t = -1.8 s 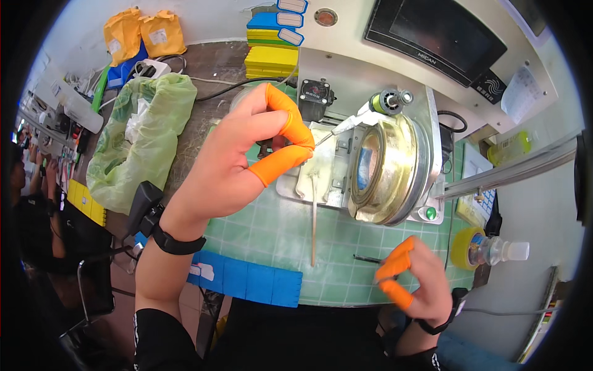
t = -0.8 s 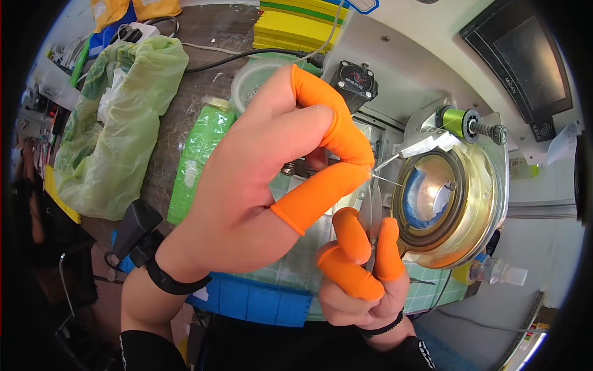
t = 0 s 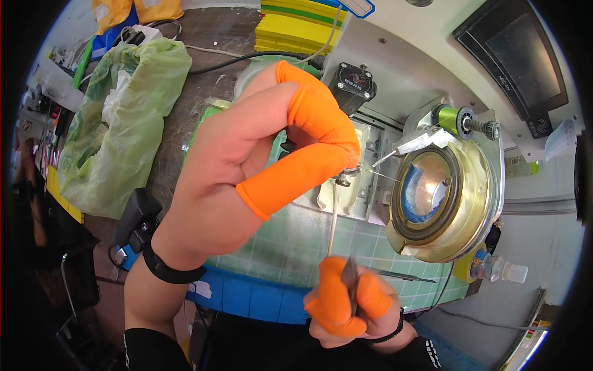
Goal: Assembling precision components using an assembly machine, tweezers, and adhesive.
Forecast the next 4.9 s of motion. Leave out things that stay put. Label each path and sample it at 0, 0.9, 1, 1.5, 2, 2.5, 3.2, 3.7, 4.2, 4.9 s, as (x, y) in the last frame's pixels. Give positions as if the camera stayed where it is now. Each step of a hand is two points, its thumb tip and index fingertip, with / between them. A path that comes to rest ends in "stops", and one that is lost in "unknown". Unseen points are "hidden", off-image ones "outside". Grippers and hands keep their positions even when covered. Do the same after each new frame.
metal thread snips: (351, 281) (428, 276) (426, 264) (419, 268) (412, 272) stops
left hand: (325, 173)/(328, 163) (182, 168)/(199, 156) (179, 173)/(196, 159) (298, 183)/(321, 139) (310, 150)/(328, 140) (305, 154)/(350, 114) (295, 161)/(349, 132) (330, 165)/(332, 148) (324, 174)/(327, 160) (296, 180)/(304, 177)
right hand: (373, 269)/(309, 307) (414, 272)/(417, 262) (421, 265)/(421, 253) (384, 288)/(401, 235) (369, 208)/(370, 160) (367, 159)/(361, 147) (354, 162)/(357, 151) (326, 156)/(328, 147) (319, 165)/(318, 159) (420, 313)/(407, 309)

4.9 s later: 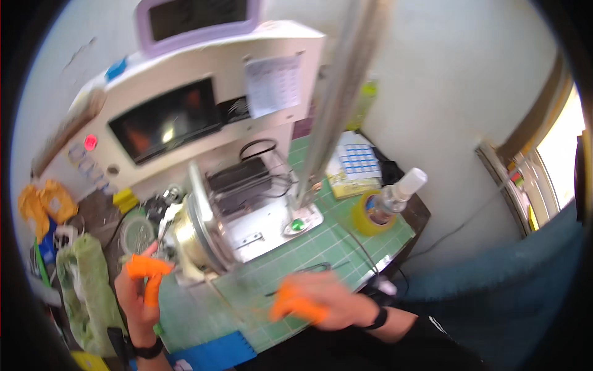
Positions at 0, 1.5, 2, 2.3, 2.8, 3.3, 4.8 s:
white glue bottle with teal needle tip: hidden (209, 230) (208, 231) (184, 247) (372, 198) (457, 164) hidden
left hand: (156, 273)/(158, 270) (182, 274)/(174, 270) (182, 274)/(174, 270) (182, 274)/(174, 271) (177, 274)/(170, 269) (165, 279)/(156, 277) (174, 274)/(167, 272)
right hand: (293, 304)/(290, 305) (194, 247)/(202, 190) (192, 248)/(204, 188) (166, 264)/(181, 206) (179, 286)/(164, 236) (462, 159)/(456, 152) (345, 281)/(341, 269)

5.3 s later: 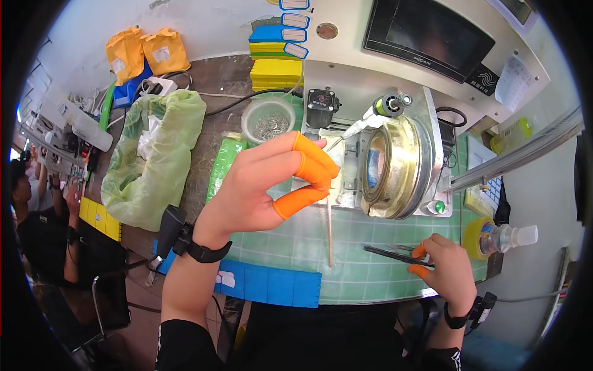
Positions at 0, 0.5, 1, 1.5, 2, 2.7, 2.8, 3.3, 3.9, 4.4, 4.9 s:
slim metal craft knife: (400, 258) (401, 261) (415, 265) (513, 227) (463, 211) (419, 205) (417, 206) (409, 209) (474, 295) (403, 259) (403, 259)
left hand: (321, 190)/(320, 187) (323, 191)/(322, 188) (326, 191)/(323, 187) (325, 190)/(321, 186) (325, 192)/(324, 186) (325, 191)/(325, 183) (327, 192)/(326, 183) (326, 193)/(324, 184) (327, 190)/(324, 183) (319, 183)/(317, 178) (378, 173)/(370, 171)
right hand: (415, 271)/(422, 258) (416, 269)/(420, 262) (429, 276)/(429, 261) (535, 268)/(541, 235) (437, 223)/(462, 192) (360, 225)/(392, 181) (360, 228)/(393, 179) (352, 226)/(378, 179) (448, 297)/(464, 280) (442, 228)/(451, 211) (492, 181)/(495, 176)

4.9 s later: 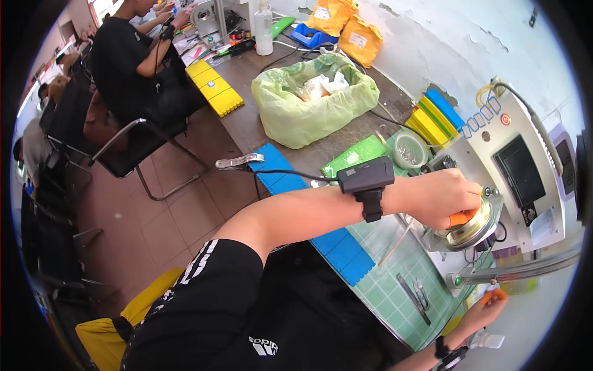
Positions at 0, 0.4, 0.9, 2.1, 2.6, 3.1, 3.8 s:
left hand: (462, 216)/(460, 212) (241, 79)/(255, 69) (58, 95)/(63, 72) (362, 348)/(387, 349) (376, 355)/(396, 347) (372, 360)/(386, 349) (375, 333)/(406, 330)
right hand: (491, 294)/(495, 292) (500, 318)/(502, 313) (507, 336)/(501, 325) (378, 352)/(401, 344) (386, 353)/(400, 343) (378, 361)/(397, 351) (390, 345)/(403, 343)

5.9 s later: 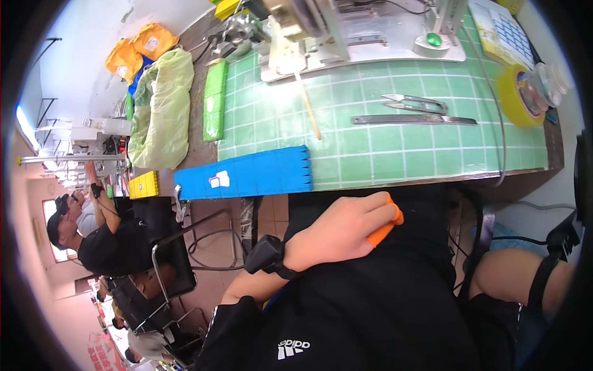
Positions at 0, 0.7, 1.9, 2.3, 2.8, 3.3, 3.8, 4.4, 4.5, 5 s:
left hand: (386, 227)/(394, 221) (380, 221)/(388, 214) (384, 222)/(392, 216) (382, 224)/(391, 217) (378, 223)/(387, 217) (379, 224)/(386, 217) (379, 220)/(386, 214) (374, 227)/(382, 220) stops

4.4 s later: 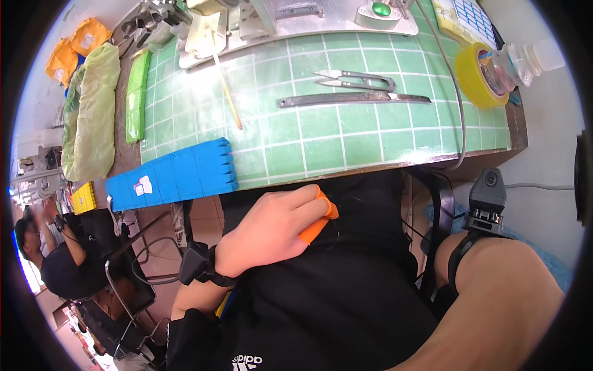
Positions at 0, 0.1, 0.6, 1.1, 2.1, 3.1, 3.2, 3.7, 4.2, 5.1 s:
left hand: (317, 222)/(325, 214) (316, 220)/(324, 212) (319, 222)/(326, 216) (319, 222)/(329, 213) (316, 224)/(331, 210) (105, 239)/(96, 231) (94, 259)/(84, 250) (173, 220)/(162, 208) (168, 211)/(155, 206) (193, 251)/(177, 232)
right hand: outside outside outside outside outside outside/(229, 303) (218, 281)/(201, 222) (226, 210)/(188, 178) (231, 212)/(192, 179) (236, 213)/(194, 180)

